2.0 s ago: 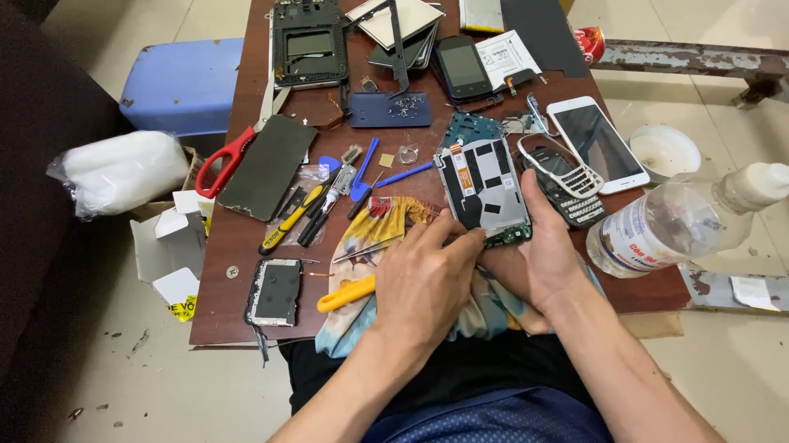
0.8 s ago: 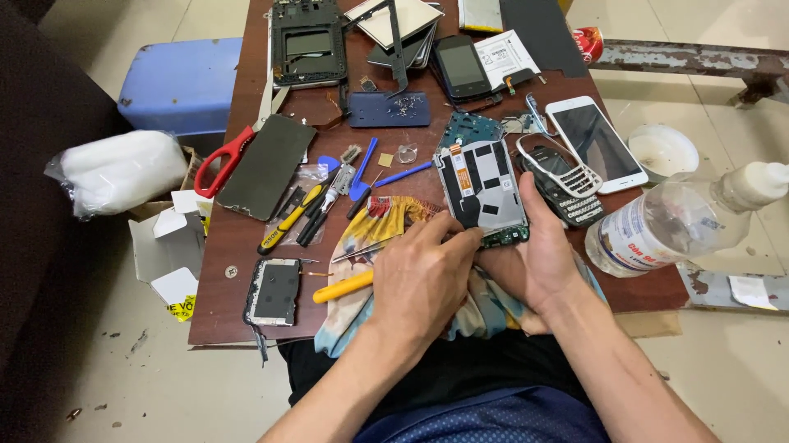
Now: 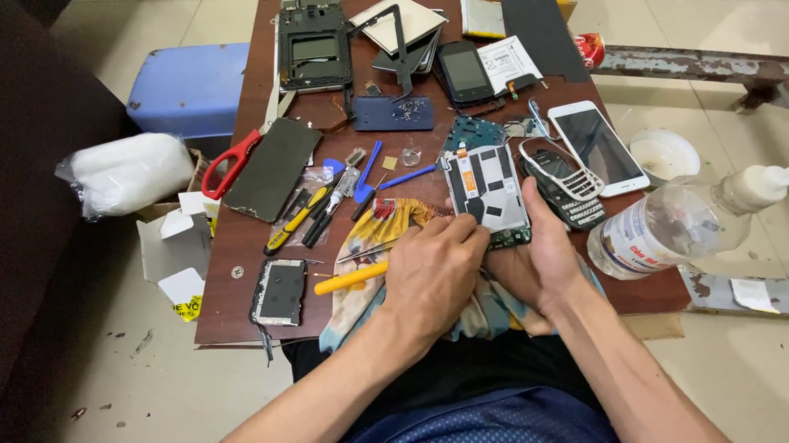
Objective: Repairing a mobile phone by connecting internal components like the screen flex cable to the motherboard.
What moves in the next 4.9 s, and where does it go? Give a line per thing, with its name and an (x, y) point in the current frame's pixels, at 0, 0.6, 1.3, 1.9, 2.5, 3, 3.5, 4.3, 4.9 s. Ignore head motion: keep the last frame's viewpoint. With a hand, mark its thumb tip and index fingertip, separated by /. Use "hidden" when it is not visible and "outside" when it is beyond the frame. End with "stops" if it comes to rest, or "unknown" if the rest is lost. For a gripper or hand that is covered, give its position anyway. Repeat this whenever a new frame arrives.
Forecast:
phone display frame with metal back: (486, 192) (489, 191) (486, 191) (488, 192) (485, 192) (483, 191) (482, 191) (536, 177) (526, 193)
yellow-handled knife: (364, 274) (354, 261) (352, 262) (361, 258) (351, 246) (348, 248) (355, 260) (347, 276) (380, 298)
small green circuit board: (510, 237) (507, 236) (506, 238) (511, 240) (506, 239) (503, 239) (504, 238) (525, 225) (519, 238)
left hand: (474, 238)/(479, 244) (465, 233)/(466, 248) (464, 234)/(466, 250) (481, 231)/(480, 248) (463, 231)/(459, 241) (464, 238)/(458, 246) (476, 237)/(476, 235) (443, 225)/(440, 227) (494, 232)/(485, 247)
right hand: (537, 178)/(477, 169) (542, 169)/(482, 167) (541, 165)/(479, 171) (541, 174)/(483, 178) (539, 178)/(482, 180) (537, 176)/(482, 180) (537, 172)/(478, 176) (621, 151)/(531, 138) (575, 171)/(505, 168)

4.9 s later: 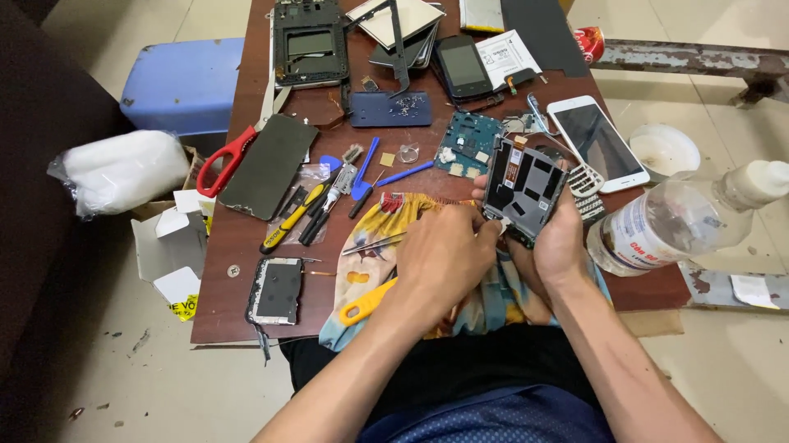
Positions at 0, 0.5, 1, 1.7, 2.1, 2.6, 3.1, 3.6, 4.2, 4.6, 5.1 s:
yellow-handled knife: (377, 297) (381, 294) (380, 292) (362, 288) (378, 275) stops
left hand: (492, 229)/(483, 245) (498, 228)/(487, 247) (498, 228)/(488, 248) (455, 210)/(441, 209) (523, 238)/(508, 230) (511, 235)/(505, 232) (526, 238)/(513, 240) (478, 186)/(475, 220) (461, 211)/(448, 156) (462, 203)/(459, 208) (493, 226)/(486, 221)
right hand: (574, 167)/(503, 164) (555, 170)/(497, 168) (556, 172)/(497, 166) (565, 169)/(511, 162) (568, 164)/(492, 169) (569, 163)/(492, 166) (580, 162)/(497, 165) (589, 165)/(516, 151) (603, 160)/(510, 149) (603, 160)/(520, 145) (599, 163)/(521, 151)

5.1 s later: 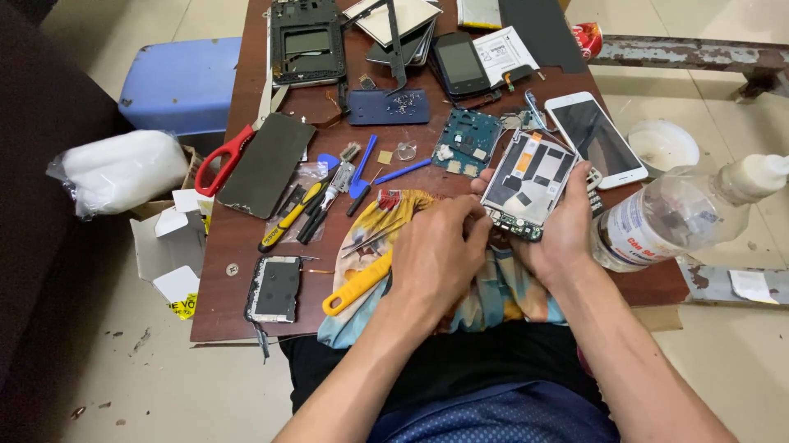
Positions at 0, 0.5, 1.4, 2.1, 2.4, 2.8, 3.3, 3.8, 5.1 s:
phone display frame with metal back: (530, 183) (530, 183) (532, 182) (532, 181) (531, 180) (529, 180) (528, 180) (529, 181) (514, 188)
yellow-handled knife: (375, 272) (375, 272) (337, 313) (373, 280) (374, 281) (374, 280) (372, 281) (371, 281) (363, 231)
left hand: (491, 224)/(484, 220) (490, 231)/(487, 218) (435, 237)/(424, 225) (494, 228)/(477, 237) stops
right hand: (597, 161)/(519, 149) (598, 161)/(518, 150) (599, 155)/(520, 151) (596, 153)/(530, 147) (594, 153)/(525, 146) (594, 153)/(522, 148) (592, 154)/(524, 147) (592, 153)/(522, 147) (570, 146)/(508, 161)

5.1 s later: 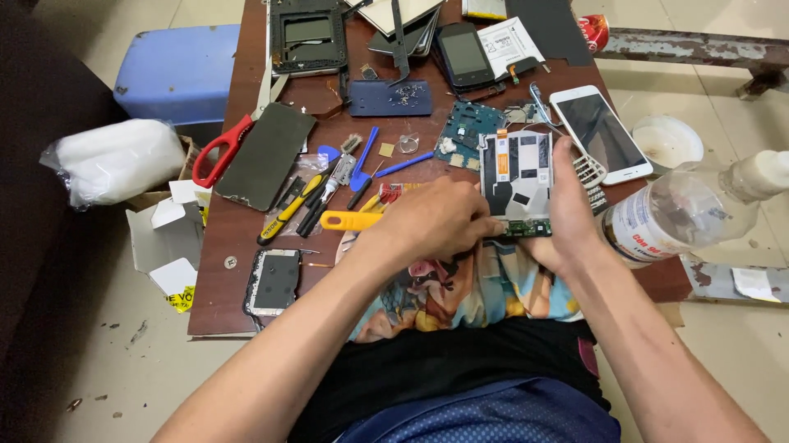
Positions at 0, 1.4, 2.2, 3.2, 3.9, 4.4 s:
phone display frame with metal back: (517, 181) (514, 177) (516, 179) (514, 175) (533, 157) (523, 160)
yellow-handled knife: (364, 221) (350, 217) (342, 214) (350, 224) (347, 225) (372, 216)
small green circuit board: (528, 228) (528, 220) (526, 221) (514, 220) (517, 202) (503, 208)
left hand: (491, 223)/(476, 234) (474, 224)/(469, 235) (480, 220)/(460, 233) (480, 218)/(461, 228) (449, 194)/(430, 175) (516, 230)/(486, 204)
right hand: (575, 139)/(511, 153) (562, 133)/(496, 146) (569, 136)/(502, 145) (570, 134)/(501, 136) (605, 128)/(527, 114) (591, 136)/(518, 125)

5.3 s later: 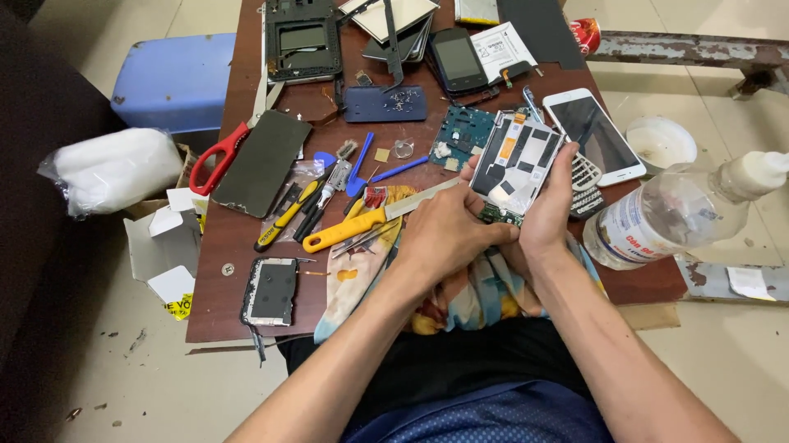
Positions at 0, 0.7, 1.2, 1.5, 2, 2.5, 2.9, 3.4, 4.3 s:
phone display frame with metal back: (515, 166) (512, 164) (513, 163) (512, 157) (509, 162) (514, 162) (515, 160) (490, 169) (508, 184)
small green circuit board: (499, 215) (512, 216) (508, 213) (493, 202) (481, 200) (478, 195) (476, 193) (456, 190) (454, 216)
left hand: (512, 238)/(480, 223) (504, 219)/(491, 225) (496, 214)/(484, 212) (485, 191)/(458, 195) (473, 188)/(480, 194) (476, 211)/(488, 195) (475, 211)/(487, 195) (434, 165)/(448, 169) (440, 188)/(452, 193)
right hand: (582, 139)/(507, 132) (579, 137)/(503, 133) (583, 135)/(497, 130) (559, 140)/(498, 131) (549, 147)/(498, 142) (553, 148)/(514, 151) (548, 156)/(508, 146) (491, 157)/(477, 203) (446, 248)/(457, 203)

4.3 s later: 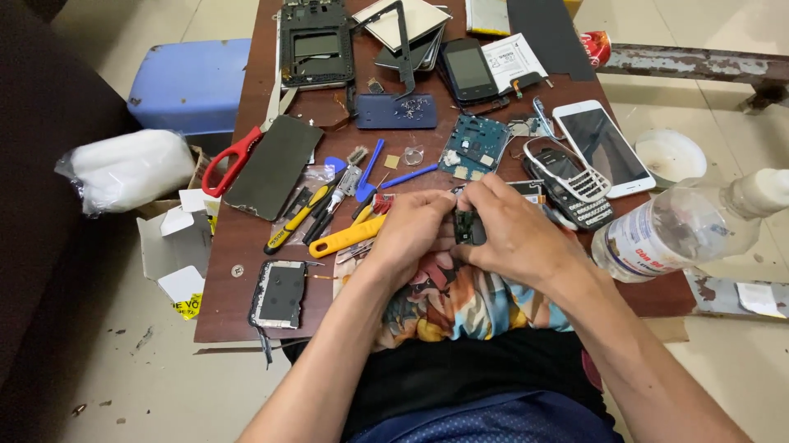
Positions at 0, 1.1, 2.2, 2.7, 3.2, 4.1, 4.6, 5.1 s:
phone display frame with metal back: (518, 194) (502, 195) (491, 208) (488, 210) (489, 213) (495, 204) stops
small green circuit board: (464, 225) (461, 229) (494, 221) (511, 208) (521, 201) (518, 206) (511, 207) (532, 200)
left hand: (450, 197)/(462, 202) (446, 195)/(455, 202) (444, 192)/(452, 199) (447, 192)/(455, 200) (447, 193)/(451, 197) (491, 229)/(489, 231) (488, 229)/(475, 235) (482, 233)/(486, 222)
right hand: (455, 257)/(467, 213) (470, 257)/(472, 242) (482, 231)/(484, 229) (492, 212)/(488, 207) (515, 200)/(504, 195) (514, 204)/(512, 197) (509, 208)/(504, 203) (533, 201)/(532, 191)

